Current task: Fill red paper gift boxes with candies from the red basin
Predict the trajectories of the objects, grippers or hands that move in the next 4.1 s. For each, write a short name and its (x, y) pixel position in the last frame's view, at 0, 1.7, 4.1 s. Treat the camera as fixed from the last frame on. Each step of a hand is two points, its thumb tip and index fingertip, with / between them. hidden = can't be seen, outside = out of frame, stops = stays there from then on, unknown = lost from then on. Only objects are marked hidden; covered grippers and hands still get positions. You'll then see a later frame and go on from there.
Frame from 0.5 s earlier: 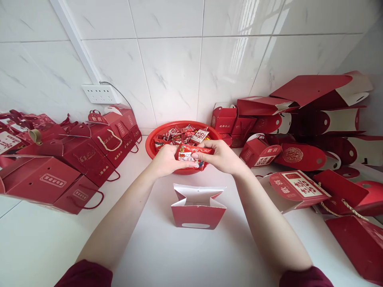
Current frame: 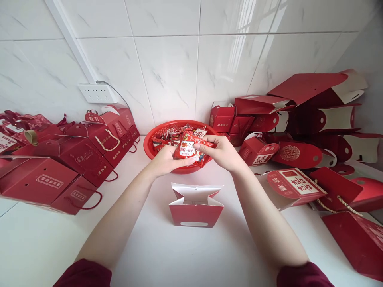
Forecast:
red paper gift box with window: (196, 209) (197, 191) hidden
red and white snack packet: (190, 149) (190, 169) hidden
left hand: (195, 162)/(195, 156) (188, 181)/(187, 182) unknown
right hand: (195, 145)/(197, 150) (198, 176)/(194, 175) (194, 204)/(198, 199)

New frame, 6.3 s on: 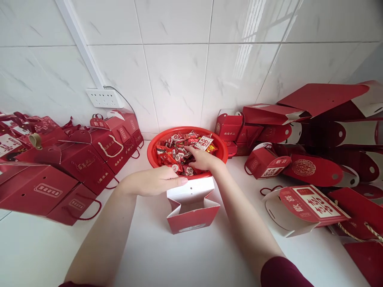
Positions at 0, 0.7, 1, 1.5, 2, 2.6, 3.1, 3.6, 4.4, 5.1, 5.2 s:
small red candy with white emblem: hidden (192, 147) (192, 150) (194, 159) (208, 149) (193, 194) hidden hidden hidden hidden hidden
left hand: (190, 180)/(173, 192) (189, 160)/(185, 163) (191, 156)/(191, 149) (191, 159)/(191, 156) (188, 184)/(197, 168) (183, 197)/(179, 199) (179, 161)/(180, 157) (168, 157)/(170, 156) (175, 160)/(179, 164) (174, 166)/(177, 170) (174, 166)/(178, 170)
right hand: (191, 161)/(184, 147) (194, 139)/(195, 139) (198, 148)/(198, 138) (199, 160)/(190, 153) (214, 155)/(210, 146) (204, 189)/(203, 188) (213, 159)/(214, 162) (210, 163)/(210, 164) (192, 172)/(190, 173) (189, 179)/(182, 173) (190, 180)/(183, 173)

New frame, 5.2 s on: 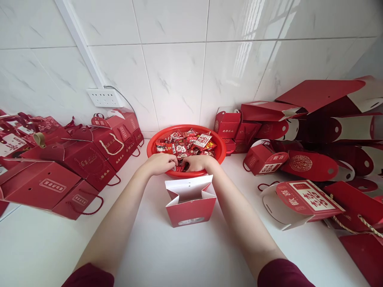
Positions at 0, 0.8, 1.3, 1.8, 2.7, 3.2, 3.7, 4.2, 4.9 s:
small orange-red wrapped candy: hidden hidden hidden hidden (172, 156) (183, 149) (188, 154) (182, 146) (187, 153)
left hand: (173, 163)/(177, 167) (173, 164)/(177, 168) (172, 166)/(174, 169) (172, 167)/(176, 171) (174, 154)/(175, 152) (182, 147)/(182, 139) (189, 156)/(190, 150) (183, 150)/(183, 140) (187, 159)/(189, 146)
right hand: (189, 176)/(182, 170) (186, 155)/(187, 151) (183, 162)/(185, 164) (187, 172)/(186, 173) (184, 148)/(184, 151) (187, 145)/(184, 145) (193, 154)/(193, 152) (189, 155)/(187, 153) (194, 153)/(190, 145)

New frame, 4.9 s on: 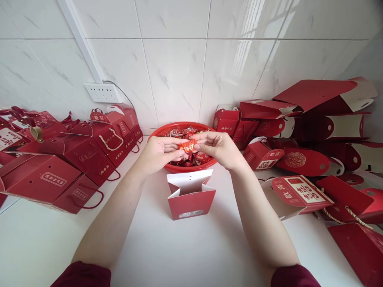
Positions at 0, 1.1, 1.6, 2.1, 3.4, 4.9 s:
red paper gift box with window: (191, 198) (191, 198) (192, 198) (192, 202) (197, 188) (192, 191)
small orange-red wrapped candy: (188, 147) (205, 173) hidden hidden hidden hidden
left hand: (188, 153)/(190, 141) (191, 172)/(193, 175) (191, 174)/(188, 180) (185, 195)/(176, 197) (187, 183)/(177, 182) (180, 183)/(171, 183)
right hand: (194, 147)/(191, 139) (203, 168)/(202, 170) (200, 171)/(192, 168) (204, 199)/(195, 183) (202, 177)/(201, 183) (192, 179)/(198, 186)

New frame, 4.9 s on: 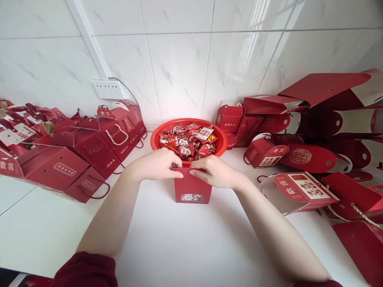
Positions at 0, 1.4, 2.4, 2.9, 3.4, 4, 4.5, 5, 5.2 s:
red paper gift box with window: (193, 184) (132, 131) hidden hidden (146, 122) stops
red paper gift box with window: (271, 104) (271, 104) (271, 104) (271, 104) (271, 104) (271, 104) (268, 117) (264, 135) (233, 152)
left hand: (181, 175)/(172, 175) (121, 124)/(119, 126) unknown
right hand: (193, 172)/(199, 179) (188, 169)/(186, 162) (189, 165)/(190, 167) (189, 164)/(190, 166) (189, 164)/(189, 165) (224, 139)/(219, 138) unknown

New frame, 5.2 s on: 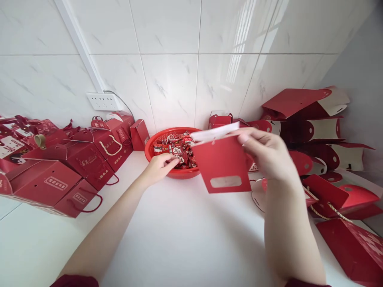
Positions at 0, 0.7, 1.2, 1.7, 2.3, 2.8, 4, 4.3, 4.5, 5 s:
red paper gift box with window: (221, 161) (179, 194) (184, 206) (188, 185) stops
red and gold cartoon snack packet: hidden hidden (162, 152) (162, 152) (161, 149) (164, 148) (186, 160) (190, 151) stops
left hand: (178, 160)/(179, 163) (176, 178)/(169, 188) (185, 229)/(181, 206) (169, 176)/(174, 170) (154, 153)/(160, 142) (162, 149)/(163, 145) (191, 160)/(192, 155) (189, 162)/(189, 161) (188, 161)/(187, 160) (186, 162)/(185, 162)
right hand: (240, 135)/(232, 134) (200, 175)/(198, 178) (201, 204)/(194, 206) (206, 198)/(190, 182) (221, 182)/(214, 173) (223, 174)/(217, 168) (195, 154)/(197, 162) (202, 147)/(202, 155) (196, 153)/(195, 160) (193, 156)/(198, 165)

